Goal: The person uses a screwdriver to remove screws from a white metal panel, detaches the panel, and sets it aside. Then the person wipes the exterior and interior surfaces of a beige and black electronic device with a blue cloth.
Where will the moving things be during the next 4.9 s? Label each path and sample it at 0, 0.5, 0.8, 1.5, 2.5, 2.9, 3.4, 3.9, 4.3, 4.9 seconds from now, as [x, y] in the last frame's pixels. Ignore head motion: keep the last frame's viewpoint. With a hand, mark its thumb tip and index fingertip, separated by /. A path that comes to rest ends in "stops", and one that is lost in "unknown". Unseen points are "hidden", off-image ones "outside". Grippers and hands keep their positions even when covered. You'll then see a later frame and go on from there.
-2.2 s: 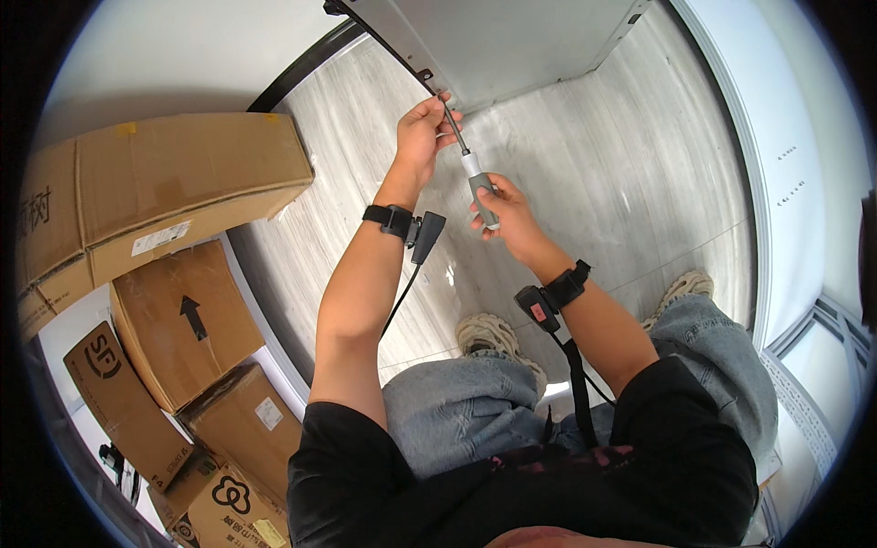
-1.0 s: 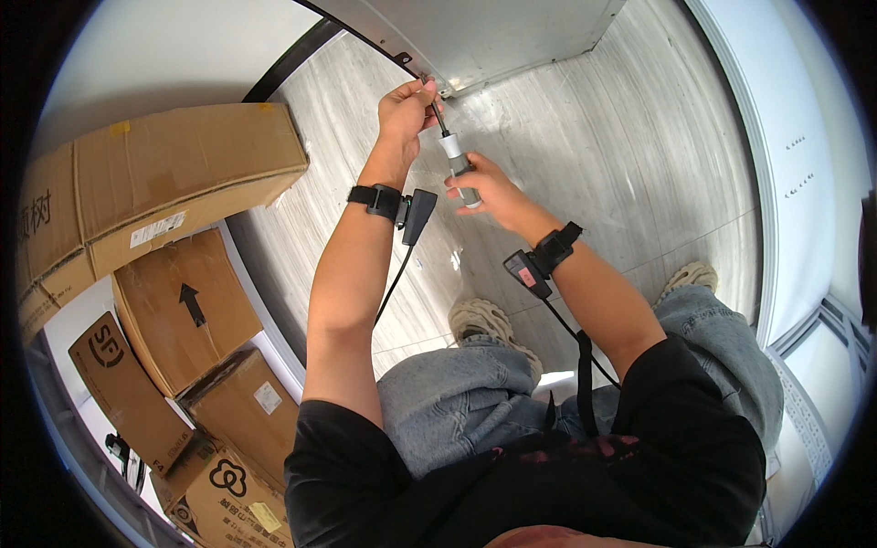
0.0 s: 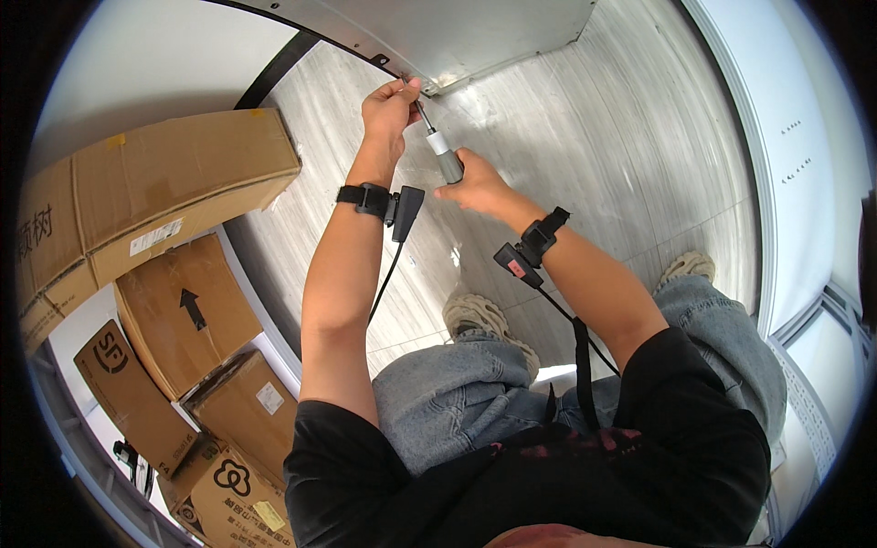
gray-handled screwdriver: [438, 144] [443, 144] [445, 144] [451, 143] [459, 141] [464, 145] [558, 131] [721, 172] [738, 186] [728, 181]
small metal screw: hidden hidden [415, 77] hidden [420, 70] [426, 73] [524, 49] [734, 105] [751, 116] [747, 119]
left hand: [416, 81]/[417, 85] [420, 79]/[420, 83] [417, 79]/[421, 79] [415, 72]/[426, 77] [414, 75]/[430, 70] [421, 75]/[435, 71] [519, 41]/[533, 44] [737, 94]/[738, 98] [750, 117]/[748, 115] [736, 113]/[737, 108]
right hand: [440, 190]/[449, 168] [445, 196]/[449, 165] [451, 191]/[448, 169] [456, 188]/[461, 166] [465, 169]/[466, 158] [460, 179]/[473, 159] [563, 155]/[558, 149] [719, 187]/[710, 182] [732, 193]/[727, 191] [721, 188]/[715, 190]

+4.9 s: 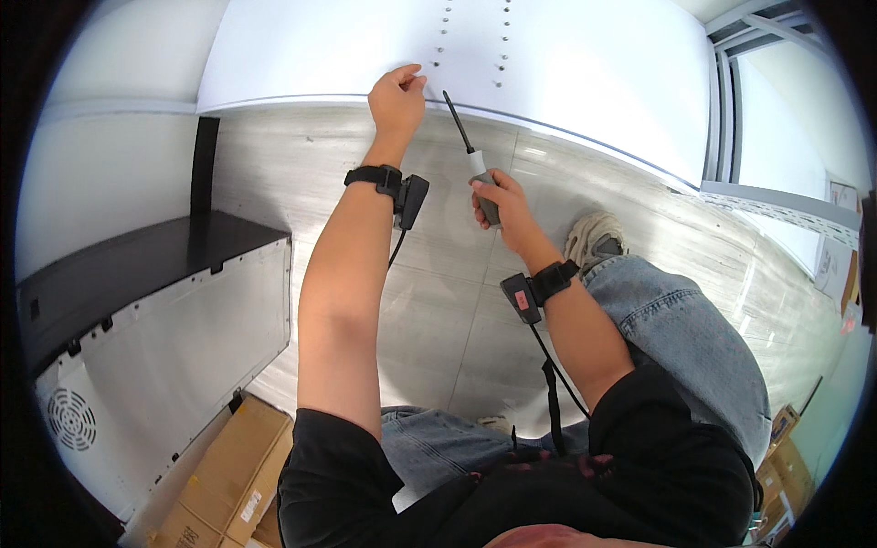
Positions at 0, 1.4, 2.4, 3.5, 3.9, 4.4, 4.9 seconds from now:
gray-handled screwdriver: [477, 162] [337, 310] [343, 293] stops
left hand: [419, 80]/[417, 73] [296, 286]/[298, 277] [301, 269]/[302, 265] [307, 263]/[306, 265] [306, 260]/[305, 266] [306, 264]/[307, 262] [303, 264]/[308, 259]
right hand: [473, 184]/[476, 188] [347, 320]/[356, 319] [352, 304]/[361, 299] [375, 314]/[369, 289] [370, 319]/[372, 302] [374, 323]/[371, 301] [372, 322]/[373, 309]

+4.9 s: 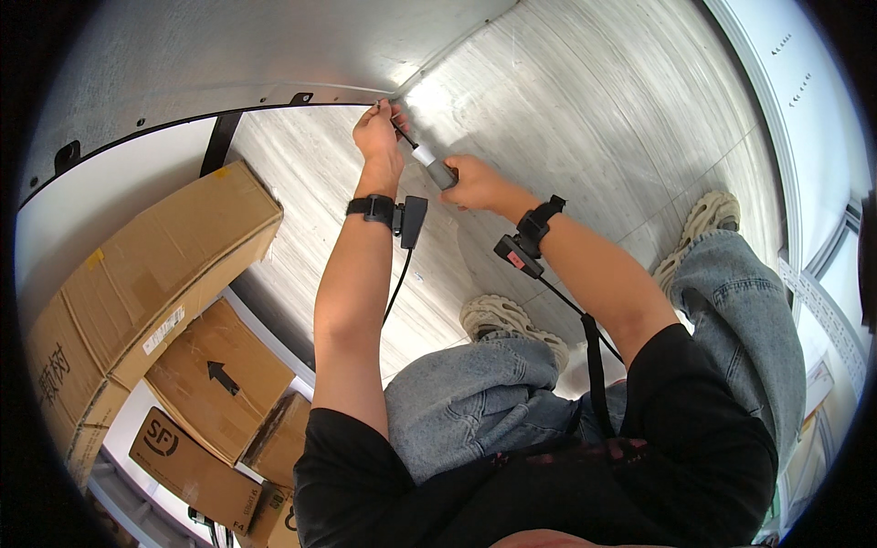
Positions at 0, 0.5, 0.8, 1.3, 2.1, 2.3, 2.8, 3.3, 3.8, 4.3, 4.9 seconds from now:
gray-handled screwdriver: [423, 155] [429, 160] [454, 140] outside [766, 136] [759, 140] [749, 137] [668, 85] [581, 72] [537, 90] [536, 86]
small metal screw: [380, 103] [391, 97] [399, 92] outside [763, 61] [768, 61] [772, 72] stops
left hand: [382, 103]/[390, 101] [383, 104]/[396, 103] [391, 85]/[407, 83] outside [741, 56]/[740, 55] [744, 60]/[745, 58] [739, 60]/[741, 54] [600, 32]/[608, 30] [511, 51]/[521, 47] [485, 51]/[492, 47] [489, 50]/[491, 47]
right hand: [440, 197]/[444, 183] [441, 203]/[445, 190] [476, 185]/[474, 170] [774, 56]/[741, 6] [771, 168]/[764, 153] [763, 171]/[756, 156] [754, 169]/[747, 153] [689, 116]/[678, 106] [612, 105]/[611, 95] [556, 110]/[550, 116] [559, 105]/[548, 115]

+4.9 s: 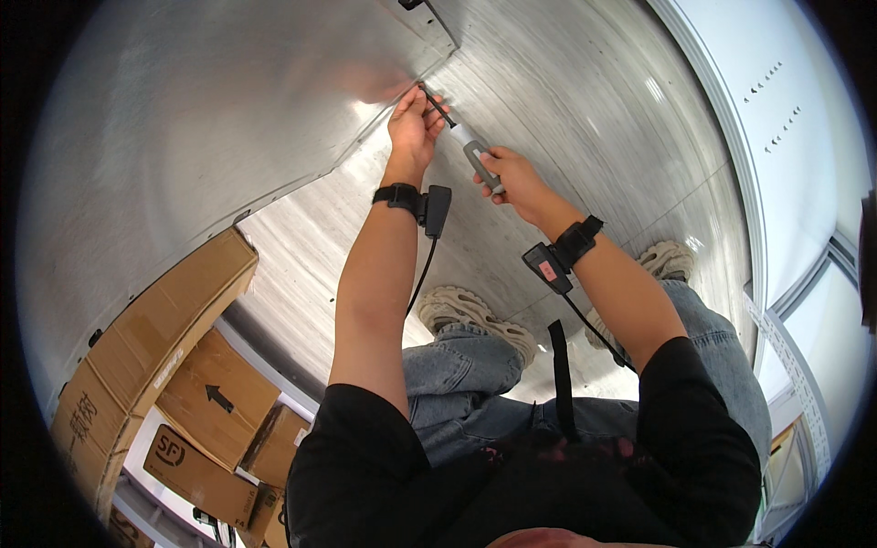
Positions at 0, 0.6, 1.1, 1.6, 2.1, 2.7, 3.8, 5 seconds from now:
right hand: [484, 154]/[475, 161] [487, 151]/[476, 161] [482, 153]/[476, 155] [474, 173]/[487, 148] [471, 176]/[477, 159] [475, 184]/[477, 159] stops

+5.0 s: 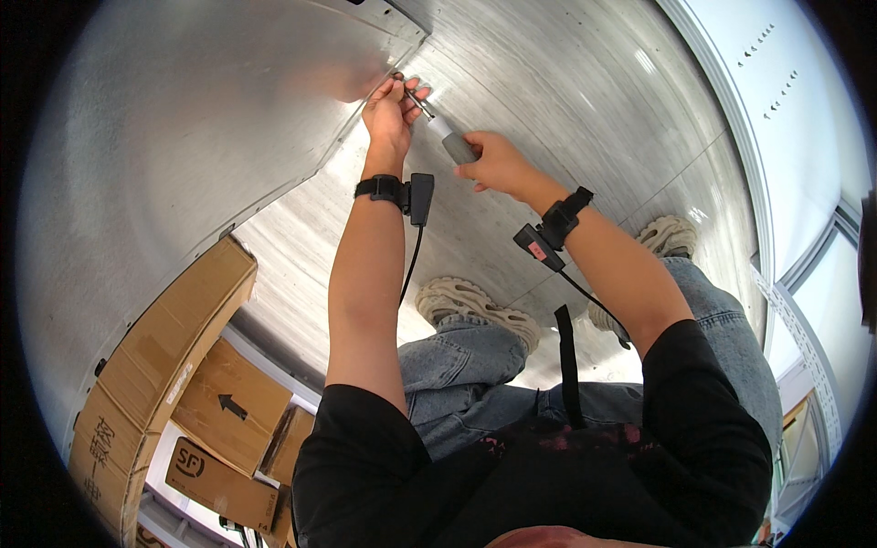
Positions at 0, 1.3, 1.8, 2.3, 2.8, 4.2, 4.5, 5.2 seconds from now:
gray-handled screwdriver: [440, 126] [442, 125] [442, 129] [444, 132] [579, 114] [697, 172] [610, 132] [433, 167]
small metal screw: [396, 75] [394, 75] [394, 76] [395, 77] [550, 29] [737, 90] hidden hidden
left hand: [399, 79]/[402, 77] [389, 79]/[402, 74] [389, 79]/[403, 75] [393, 80]/[406, 76] [543, 25]/[552, 26] [725, 86]/[721, 74] [597, 52]/[604, 57] [398, 117]/[407, 110]
right hand: [458, 173]/[458, 147] [448, 163]/[461, 139] [451, 157]/[462, 140] [452, 164]/[464, 143] [591, 138]/[580, 133] [700, 190]/[688, 185] [620, 154]/[607, 152] [445, 193]/[452, 184]

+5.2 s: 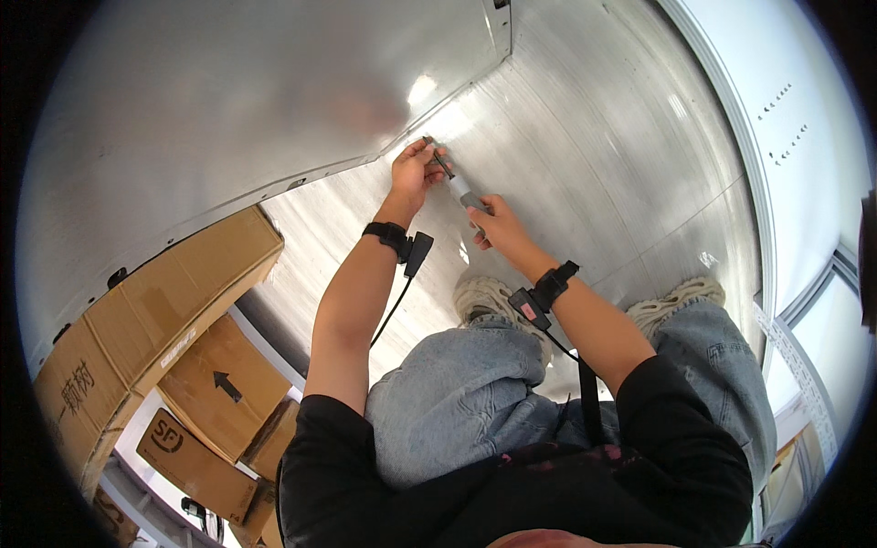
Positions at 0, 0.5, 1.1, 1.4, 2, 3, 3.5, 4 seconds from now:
gray-handled screwdriver: [459, 186] [448, 178] stops
left hand: [426, 144]/[434, 140] [414, 134]/[419, 131] stops
right hand: [471, 208]/[475, 204] [461, 198]/[462, 199] [466, 192]/[460, 200] [474, 183]/[462, 195] [458, 200]/[466, 188] [454, 210]/[461, 190] [457, 212]/[467, 185] [461, 216]/[468, 192]

